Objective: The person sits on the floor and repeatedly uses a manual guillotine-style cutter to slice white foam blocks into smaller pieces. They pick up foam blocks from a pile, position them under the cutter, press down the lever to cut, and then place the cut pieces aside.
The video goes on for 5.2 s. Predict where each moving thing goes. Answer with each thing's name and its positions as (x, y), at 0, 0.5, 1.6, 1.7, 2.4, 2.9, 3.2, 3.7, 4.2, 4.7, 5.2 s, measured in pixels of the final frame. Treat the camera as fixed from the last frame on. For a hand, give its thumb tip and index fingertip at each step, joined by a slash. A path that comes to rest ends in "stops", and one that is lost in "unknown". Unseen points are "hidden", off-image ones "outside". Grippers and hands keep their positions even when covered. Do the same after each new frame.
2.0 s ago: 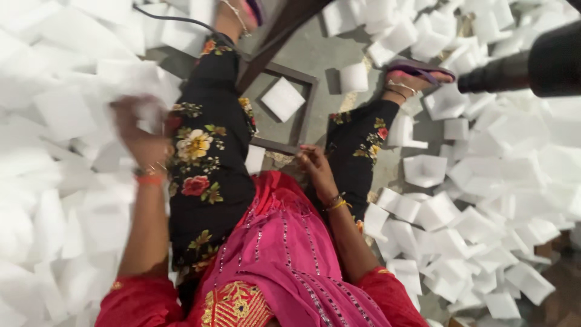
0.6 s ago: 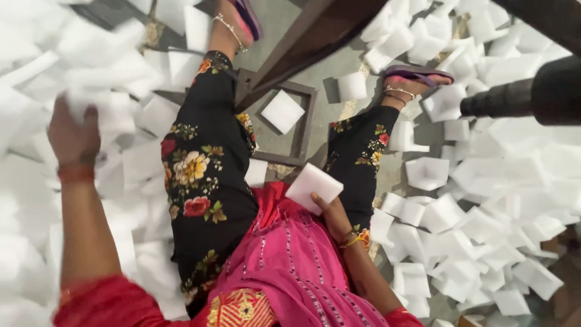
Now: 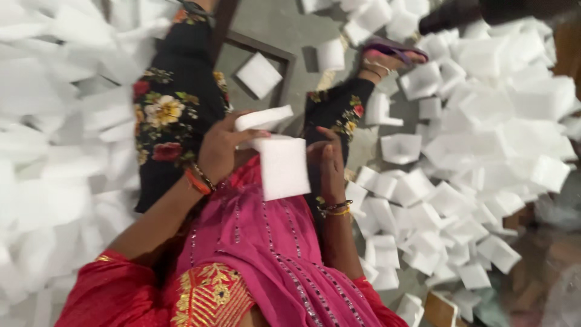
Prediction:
L-shaped white foam piece: (284, 167) (291, 138) (308, 153) (308, 153) (352, 99) (415, 59) (366, 123) (305, 157) (291, 139) (285, 123) (311, 125)
flat white foam square: (263, 118) (246, 129) (273, 145) (275, 143) (331, 79) (415, 10) (338, 110) (277, 150) (263, 136) (255, 121) (283, 120)
left hand: (260, 149)/(267, 133) (246, 146)/(227, 99) (278, 152)/(275, 114) (277, 152)/(275, 115) (315, 63)/(341, 42) outside (345, 103)/(357, 64) (288, 150)/(285, 118) (273, 170)/(263, 105) (274, 139)/(259, 88) (296, 134)/(288, 86)
right hand: (313, 143)/(316, 127) (283, 159)/(301, 147) (287, 179)/(343, 144) (287, 180)/(343, 145) (361, 114)/(379, 77) (445, 61)/(449, 20) (351, 138)/(405, 107) (291, 175)/(331, 139) (290, 156)/(315, 112) (275, 154)/(311, 112) (290, 151)/(349, 124)

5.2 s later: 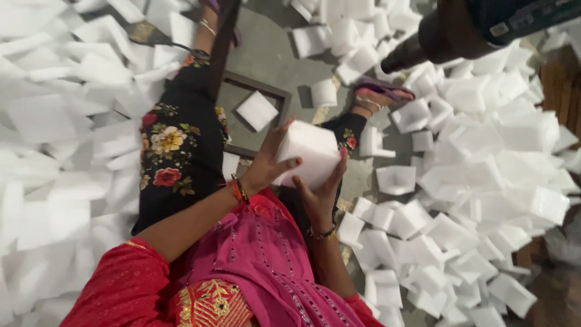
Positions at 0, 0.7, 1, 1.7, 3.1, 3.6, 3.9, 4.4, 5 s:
L-shaped white foam piece: (312, 153) (385, 82) (401, 99) (311, 151) (284, 141) (291, 166) (299, 168) (297, 167) (295, 170)
flat white foam square: (287, 148) (369, 55) (375, 80) (284, 161) (252, 158) (273, 150) (276, 149) (274, 149) (273, 161)
left hand: (299, 160)/(291, 119) (365, 18)/(400, 32) (369, 61)/(382, 50) (299, 189)/(290, 145) (254, 159)/(271, 153) (271, 158)/(274, 146) (276, 161)/(273, 156) (276, 159)/(273, 150) (276, 169)/(276, 146)
right hand: (293, 177)/(346, 151) (377, 81)/(390, 64) (389, 103)/(415, 88) (282, 204)/(303, 172) (295, 174)/(318, 152) (301, 169)/(303, 155) (323, 164)/(305, 157) (316, 164)/(304, 154) (289, 167)/(292, 157)

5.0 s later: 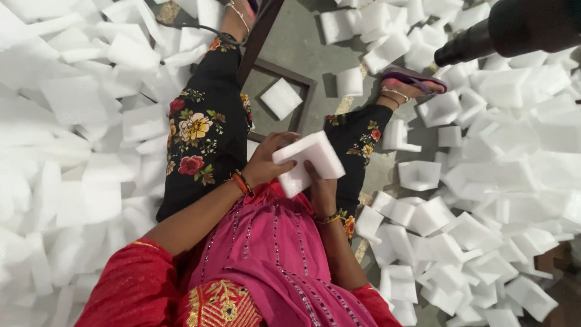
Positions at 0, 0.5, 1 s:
L-shaped white foam piece: (314, 165) (311, 154) (309, 155)

